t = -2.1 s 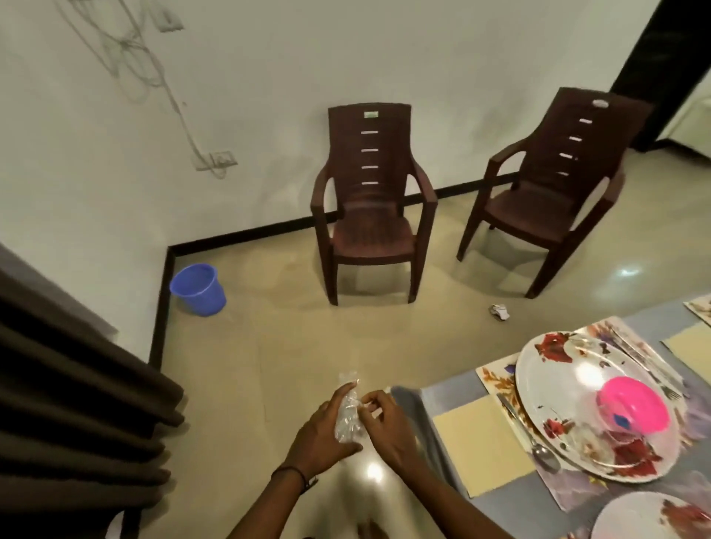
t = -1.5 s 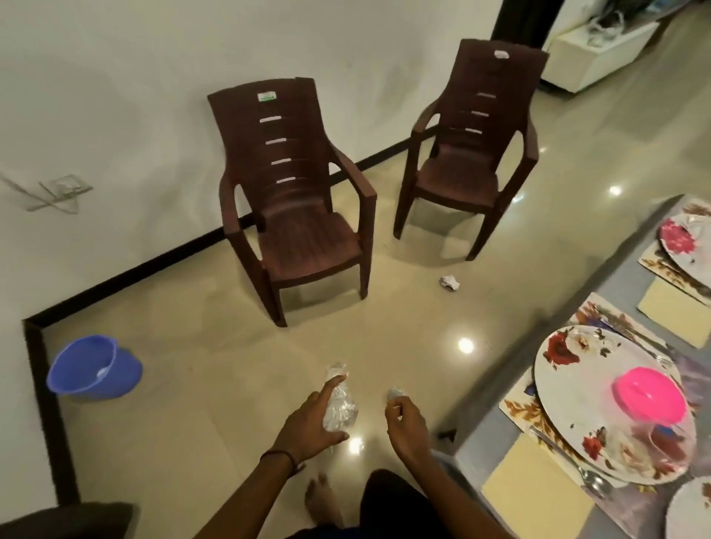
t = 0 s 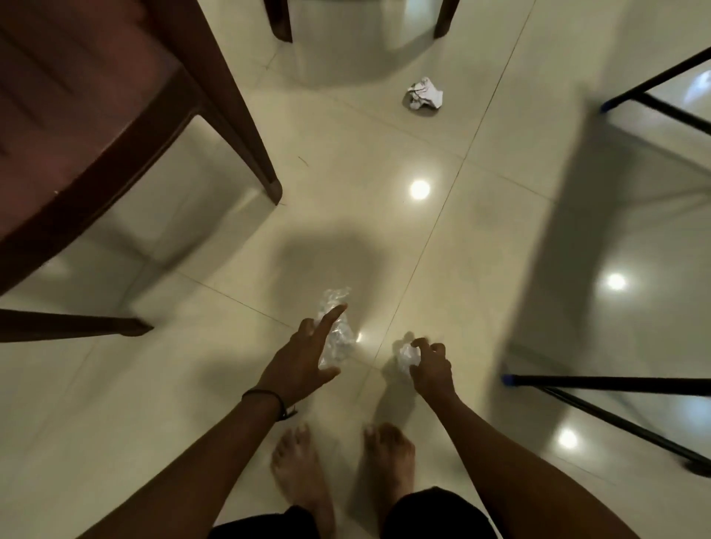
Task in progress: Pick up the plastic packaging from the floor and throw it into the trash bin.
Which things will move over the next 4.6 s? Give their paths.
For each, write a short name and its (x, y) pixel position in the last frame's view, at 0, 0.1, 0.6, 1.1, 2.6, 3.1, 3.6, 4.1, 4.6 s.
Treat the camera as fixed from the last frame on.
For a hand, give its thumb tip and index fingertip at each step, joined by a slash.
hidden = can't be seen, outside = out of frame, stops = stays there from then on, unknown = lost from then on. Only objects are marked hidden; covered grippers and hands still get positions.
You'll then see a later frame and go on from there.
clear plastic packaging bundle: (336, 331) (334, 333) hidden hidden outside (406, 28) outside hidden hidden
crumpled white paper: (424, 96) (424, 96) (424, 96) (424, 96) (424, 96) (416, 102) outside hidden hidden

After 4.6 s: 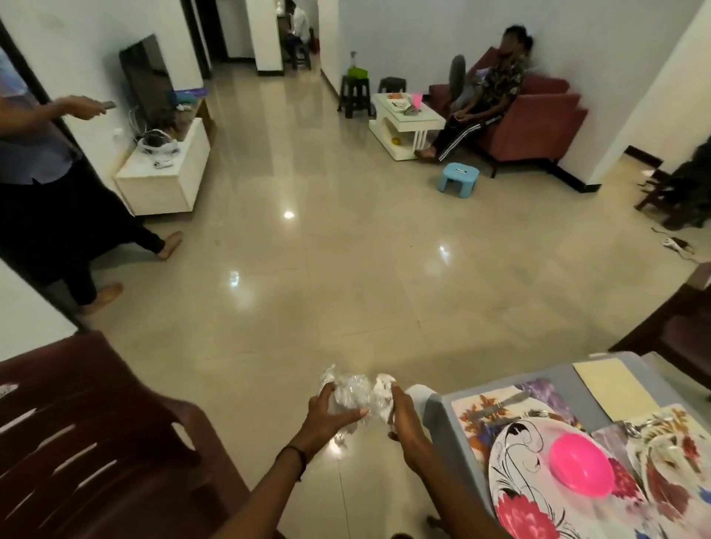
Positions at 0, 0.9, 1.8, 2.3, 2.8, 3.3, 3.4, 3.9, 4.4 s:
clear plastic packaging bundle: (348, 396) (424, 271) (504, 253) (577, 266) (634, 285) (659, 332) (659, 349) (614, 420) (627, 410)
crumpled white paper: (384, 393) (434, 274) hidden hidden hidden hidden hidden hidden hidden
clear plastic wrapper with label: hidden hidden (574, 458) (574, 458) (574, 458) (574, 458) (574, 458) (574, 458) (602, 445)
left hand: (371, 413)/(341, 381) (428, 277)/(431, 247) (495, 259)/(519, 247) (568, 270)/(588, 267) (624, 283)/(645, 289) (649, 332)/(666, 335) (649, 348)/(667, 352) (601, 414)/(631, 428) (613, 402)/(642, 416)
right hand: (394, 386)/(385, 394) (439, 268)/(434, 274) (515, 250)/(516, 257) (591, 264)/(590, 265) (645, 303)/(640, 304) (645, 371)/(645, 378) (644, 381)/(651, 395) (576, 442)/(599, 460) (599, 436)/(611, 446)

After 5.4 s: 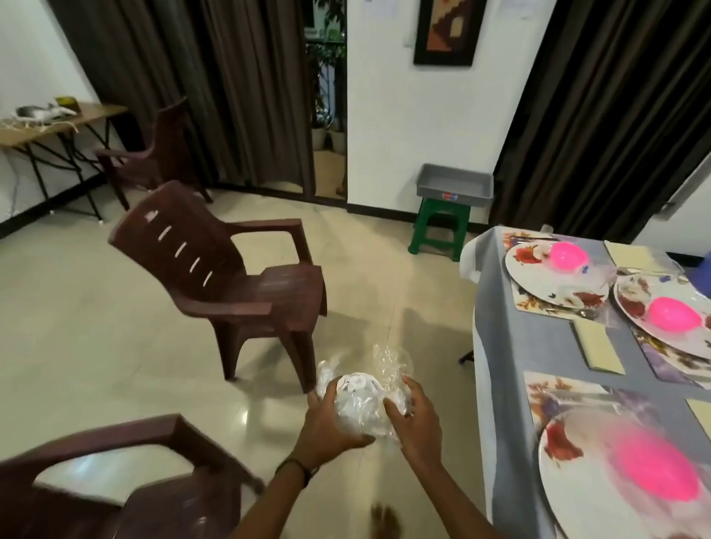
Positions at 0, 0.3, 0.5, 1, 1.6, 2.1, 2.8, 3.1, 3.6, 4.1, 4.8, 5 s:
clear plastic packaging bundle: (362, 408) (394, 319) (400, 281) (413, 208) (457, 170) (503, 160) (571, 170) (630, 173) (703, 178) outside outside outside
clear plastic wrapper with label: (394, 380) (417, 313) (420, 279) (433, 214) (475, 180) (520, 172) (586, 186) (644, 191) outside outside outside outside
left hand: (377, 443)/(347, 377) (408, 341)/(383, 296) (412, 297)/(390, 261) (417, 214)/(410, 193) (458, 173)/(459, 157) (498, 164)/(509, 151) (562, 171)/(582, 166) (618, 174)/(642, 168) (691, 180)/outside outside outside outside
right hand: (384, 401)/(400, 378) (408, 327)/(420, 310) (412, 290)/(425, 274) (422, 215)/(435, 209) (464, 177)/(476, 175) (509, 167)/(522, 168) (571, 180)/(587, 180) (627, 185)/(644, 185) (698, 193)/outside outside outside outside

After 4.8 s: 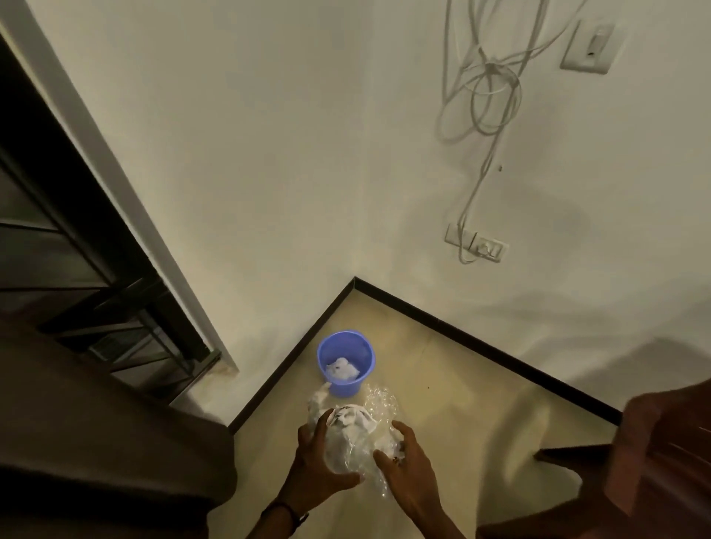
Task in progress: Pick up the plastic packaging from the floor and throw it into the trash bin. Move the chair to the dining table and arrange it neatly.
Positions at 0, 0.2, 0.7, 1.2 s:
clear plastic packaging bundle: (351, 440) (347, 398) (342, 353) (346, 372)
clear plastic wrapper with label: (384, 421) (371, 385) (362, 342) hidden
left hand: (371, 479)/(332, 408) (360, 426)/(331, 379) (354, 371)/(329, 340) (333, 378)/(330, 360)
right hand: (372, 458)/(388, 424) (363, 410)/(376, 389) (355, 355)/(364, 347) (375, 391)/(373, 377)

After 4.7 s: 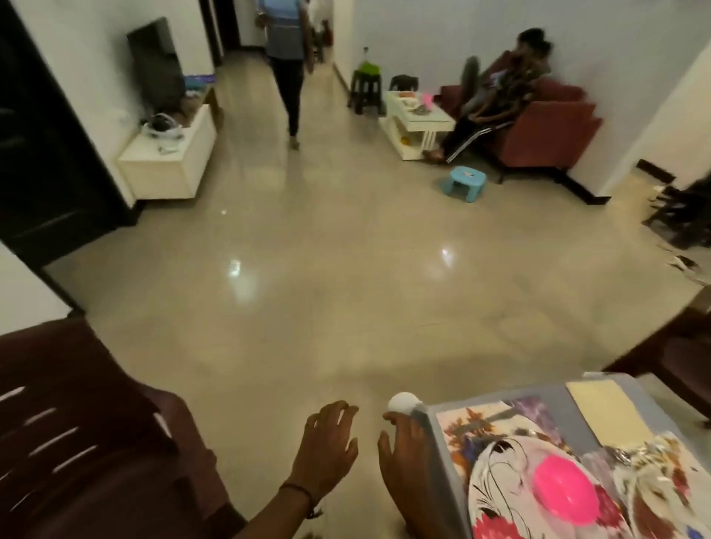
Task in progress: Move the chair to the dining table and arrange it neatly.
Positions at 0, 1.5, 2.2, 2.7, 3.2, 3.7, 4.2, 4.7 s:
left hand: (356, 454)/(356, 420) outside unknown
right hand: (383, 435)/(384, 418) outside unknown

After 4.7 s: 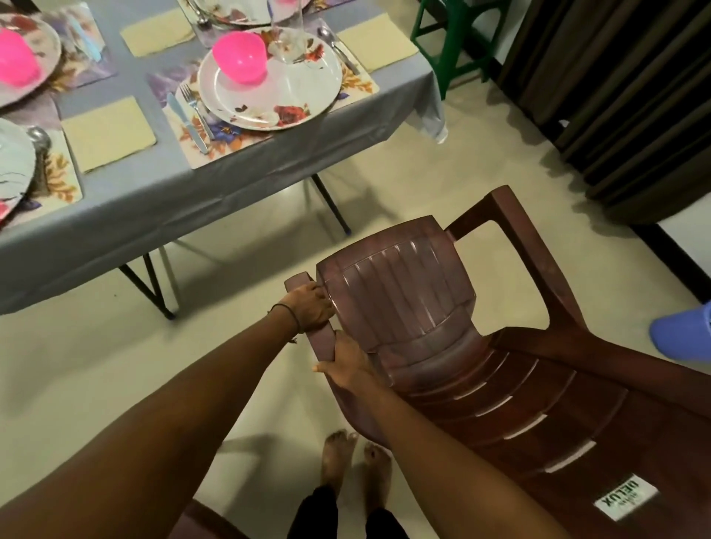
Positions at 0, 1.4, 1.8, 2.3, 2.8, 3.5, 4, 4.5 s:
brown plastic armchair with green sticker: (444, 350) (494, 374) (481, 363) (466, 319) (486, 322) (321, 371) stops
brown plastic armchair with white sticker: (206, 525) (206, 525) (206, 525) (206, 525) (206, 525) (206, 525) (206, 525) outside
left hand: (328, 307)/(333, 304) (651, 513)/(573, 446) outside/(571, 510) (567, 454)/(557, 427) (636, 536)/(573, 477) outside outside unknown
right hand: (311, 367)/(331, 342) outside/(657, 479) (707, 477)/(649, 462) (670, 387)/(623, 380) outside/(579, 482) outside outside outside

